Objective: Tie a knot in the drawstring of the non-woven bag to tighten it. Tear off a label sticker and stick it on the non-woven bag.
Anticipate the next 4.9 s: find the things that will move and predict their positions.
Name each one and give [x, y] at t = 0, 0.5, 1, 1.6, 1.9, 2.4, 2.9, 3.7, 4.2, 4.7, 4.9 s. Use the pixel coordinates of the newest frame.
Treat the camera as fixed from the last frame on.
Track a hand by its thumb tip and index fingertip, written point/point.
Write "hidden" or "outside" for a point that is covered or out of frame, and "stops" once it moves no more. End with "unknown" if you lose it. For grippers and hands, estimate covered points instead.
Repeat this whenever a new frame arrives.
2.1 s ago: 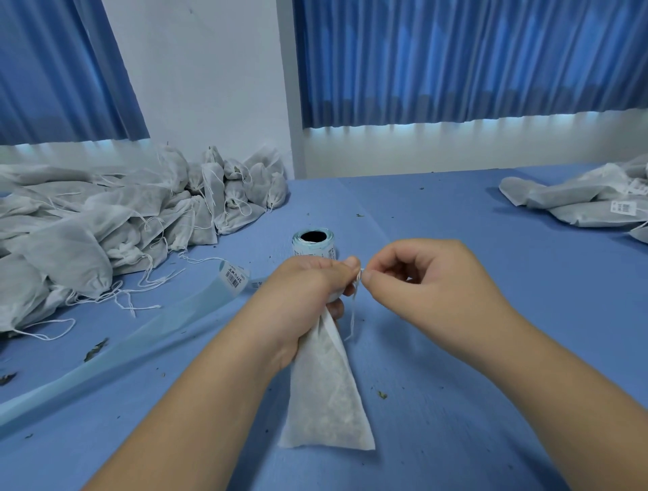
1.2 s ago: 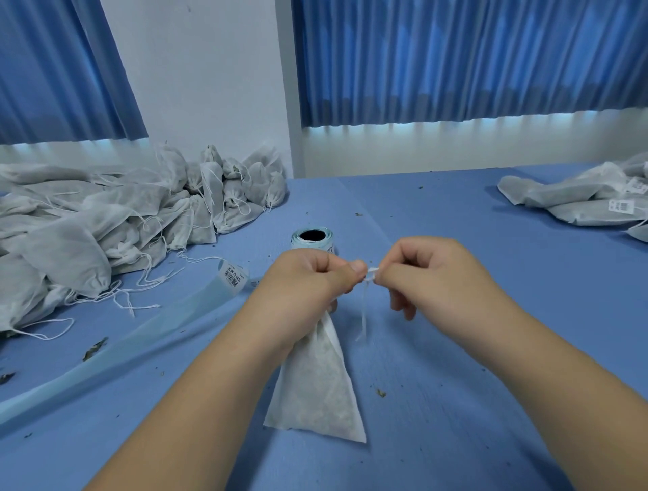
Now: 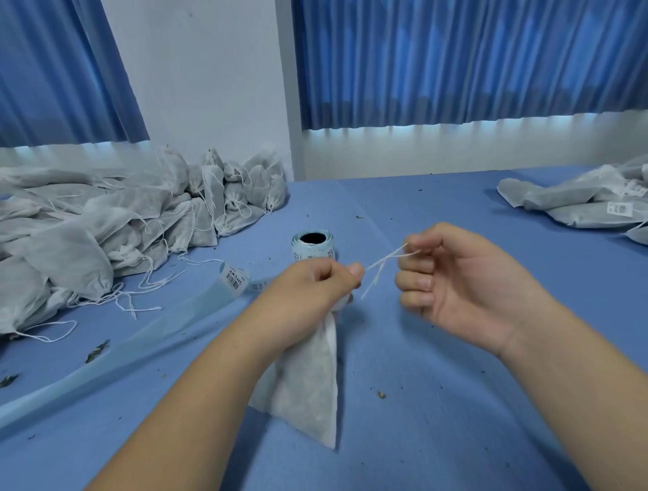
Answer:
white non-woven drawstring bag: [306, 373] [351, 348] [358, 318] [329, 318] [225, 302] [196, 327] [209, 342] [210, 352] stops
left hand: [364, 261]/[359, 291] [366, 290]/[341, 310] [350, 257]/[356, 286] [331, 274]/[340, 285] [209, 258]/[220, 259] [157, 298]/[154, 321] [169, 303]/[174, 313] [179, 307]/[183, 322] [181, 308]/[186, 320] [179, 309]/[181, 324] [177, 310]/[177, 325]
right hand: [405, 248]/[426, 251] [402, 233]/[419, 240] [360, 288]/[345, 291] [350, 298]/[317, 285] [307, 296]/[288, 284] [221, 290]/[194, 256] [216, 287]/[202, 265] [231, 289]/[225, 284] [227, 296]/[225, 292] [244, 281]/[218, 274] [248, 282]/[227, 274]

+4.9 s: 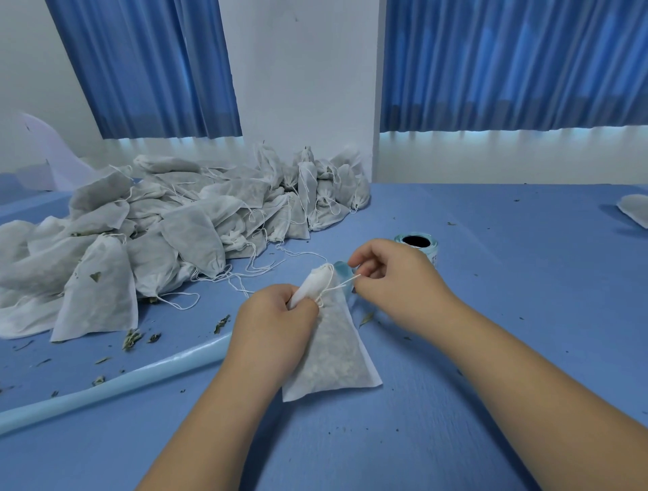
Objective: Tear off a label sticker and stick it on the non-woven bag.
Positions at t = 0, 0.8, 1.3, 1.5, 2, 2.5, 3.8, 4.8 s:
white non-woven drawstring bag: [328, 340] [323, 336] [316, 332] [329, 320] [470, 354] [469, 369] [459, 337] outside
white barcode label sticker: hidden [365, 279] [392, 263] [395, 232] [473, 251] [464, 272] [448, 308] outside
left hand: [299, 296]/[295, 310] [292, 300]/[292, 314] [286, 293]/[287, 310] [314, 269]/[317, 283] [486, 307]/[479, 313] [476, 335]/[477, 332] [460, 289]/[475, 299] outside
right hand: [363, 279]/[348, 268] [375, 276]/[354, 272] [407, 260]/[386, 258] [414, 238]/[395, 229] [499, 261]/[482, 261] [492, 282]/[469, 278] [459, 317]/[467, 297] outside

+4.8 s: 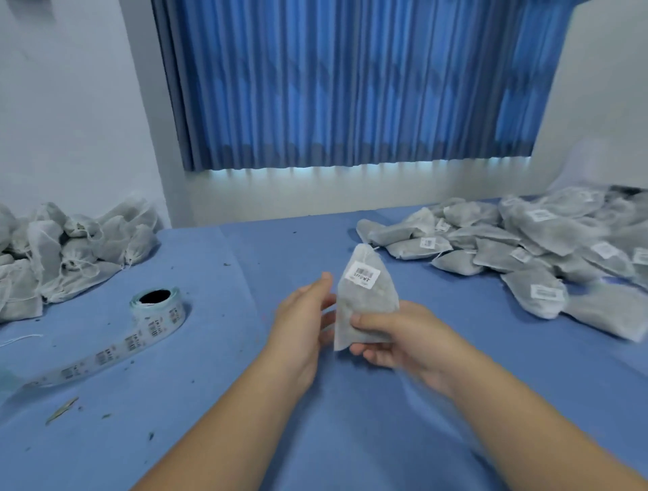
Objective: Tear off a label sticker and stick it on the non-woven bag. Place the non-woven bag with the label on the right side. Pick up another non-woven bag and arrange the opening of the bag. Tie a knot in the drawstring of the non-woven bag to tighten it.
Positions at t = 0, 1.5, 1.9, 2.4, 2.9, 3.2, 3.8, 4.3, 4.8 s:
white non-woven drawstring bag: hidden outside outside outside [106, 287] [181, 326] [144, 400] [150, 413] [153, 419]
left hand: [328, 275]/[337, 287] outside outside outside [106, 251]/[95, 245] [194, 285]/[184, 296] [173, 333]/[205, 333] [207, 318]/[210, 344] [180, 300]/[203, 300]
right hand: [350, 322]/[344, 316] [82, 328]/[63, 326] [91, 329]/[70, 327] [93, 329]/[73, 328] [164, 248]/[156, 247] [167, 280]/[172, 303] [209, 303]/[193, 330] [207, 304]/[208, 317] [184, 324]/[181, 341]

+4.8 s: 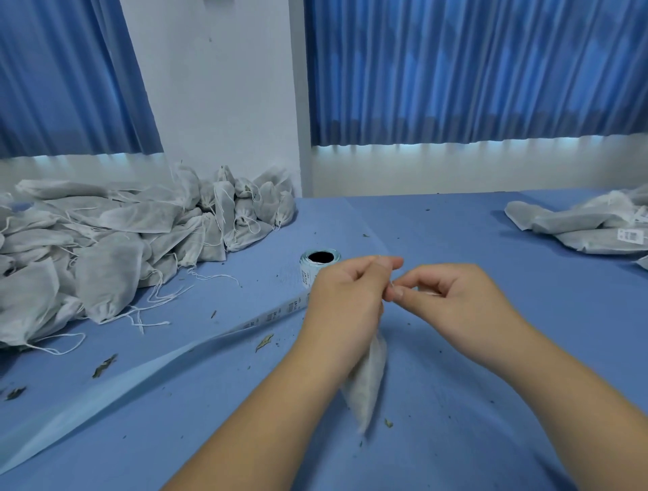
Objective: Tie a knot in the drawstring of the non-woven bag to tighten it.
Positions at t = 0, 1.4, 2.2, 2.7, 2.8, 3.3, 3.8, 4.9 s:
white non-woven drawstring bag: [364, 373] [327, 389] [322, 382] [324, 376] [323, 376] [328, 370] [329, 374] [333, 375]
left hand: [384, 262]/[412, 266] [389, 303]/[384, 321] [399, 317]/[392, 321] [396, 300]/[392, 309] [390, 296]/[390, 307] [390, 281]/[393, 295] [384, 284]/[387, 307] [390, 286]/[387, 309]
right hand: [386, 287]/[387, 304] [392, 302]/[392, 312] [412, 314]/[406, 323] [389, 303]/[400, 295] [394, 302]/[396, 293] [395, 295]/[392, 307] [390, 300]/[394, 314] [391, 296]/[397, 316]

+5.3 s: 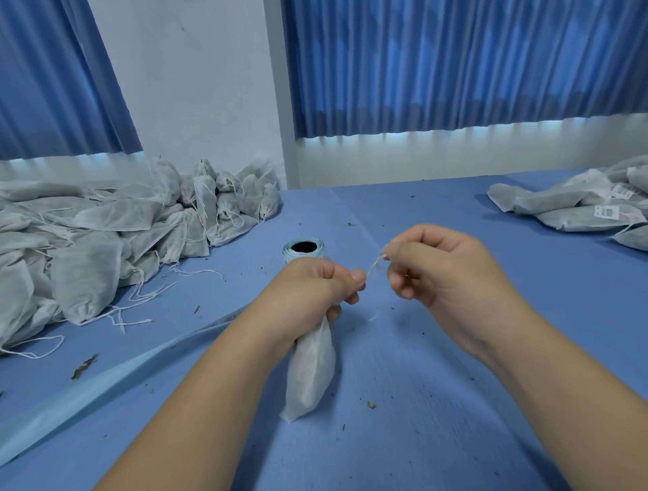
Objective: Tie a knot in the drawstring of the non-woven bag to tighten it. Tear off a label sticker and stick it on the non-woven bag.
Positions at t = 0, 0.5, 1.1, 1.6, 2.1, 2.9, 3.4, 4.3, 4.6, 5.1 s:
white non-woven drawstring bag: [311, 360] [314, 361] [371, 371] [367, 309] [364, 311] [192, 367] [162, 362] [176, 370] stops
white barcode label sticker: hidden hidden hidden hidden hidden hidden [218, 324] hidden hidden [219, 337]
label roll with light blue backing strip: [304, 252] [304, 252] [304, 252] [304, 252] [304, 252] [304, 252] [296, 262] [288, 264] stops
left hand: [362, 274]/[360, 294] [362, 282]/[352, 296] [393, 322]/[387, 341] [375, 276]/[375, 290] [361, 265]/[373, 281] [154, 315]/[157, 345] [131, 315]/[134, 340] [144, 316]/[159, 333] [145, 318]/[158, 334] [134, 326]/[141, 351]
right hand: [382, 256]/[392, 262] [393, 256]/[400, 264] [433, 237]/[435, 240] [376, 275]/[369, 277] [378, 281]/[351, 277] [250, 330]/[238, 292] [235, 313]/[236, 328] [206, 339]/[203, 347] [223, 335]/[194, 340] [231, 333]/[219, 323]

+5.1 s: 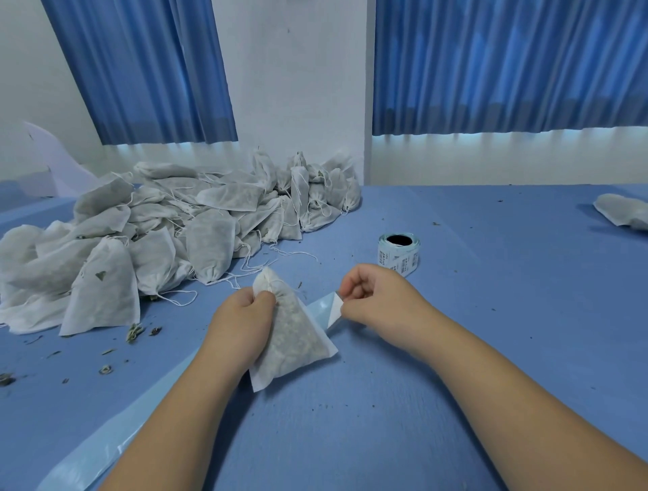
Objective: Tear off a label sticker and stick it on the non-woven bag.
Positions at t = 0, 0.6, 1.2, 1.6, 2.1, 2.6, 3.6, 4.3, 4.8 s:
white non-woven drawstring bag: [289, 332] [287, 327] [414, 321] [413, 348] [414, 352] [410, 345] [416, 332] [455, 309] outside
white barcode label sticker: [335, 310] [359, 294] [444, 240] [436, 270] [431, 293] [426, 302] [427, 296] [453, 267] outside
left hand: [262, 290]/[264, 312] [264, 283]/[269, 302] [419, 267]/[406, 292] [429, 304]/[421, 310] [425, 323]/[435, 318] [421, 315]/[437, 310] [423, 275]/[429, 292] [442, 254]/[460, 269] outside
right hand: [344, 308]/[337, 297] [369, 288]/[349, 281] [452, 251]/[439, 234] [447, 280]/[437, 267] [445, 287]/[427, 284] [448, 304]/[424, 301] [414, 313]/[415, 298] [488, 247]/[459, 274] outside

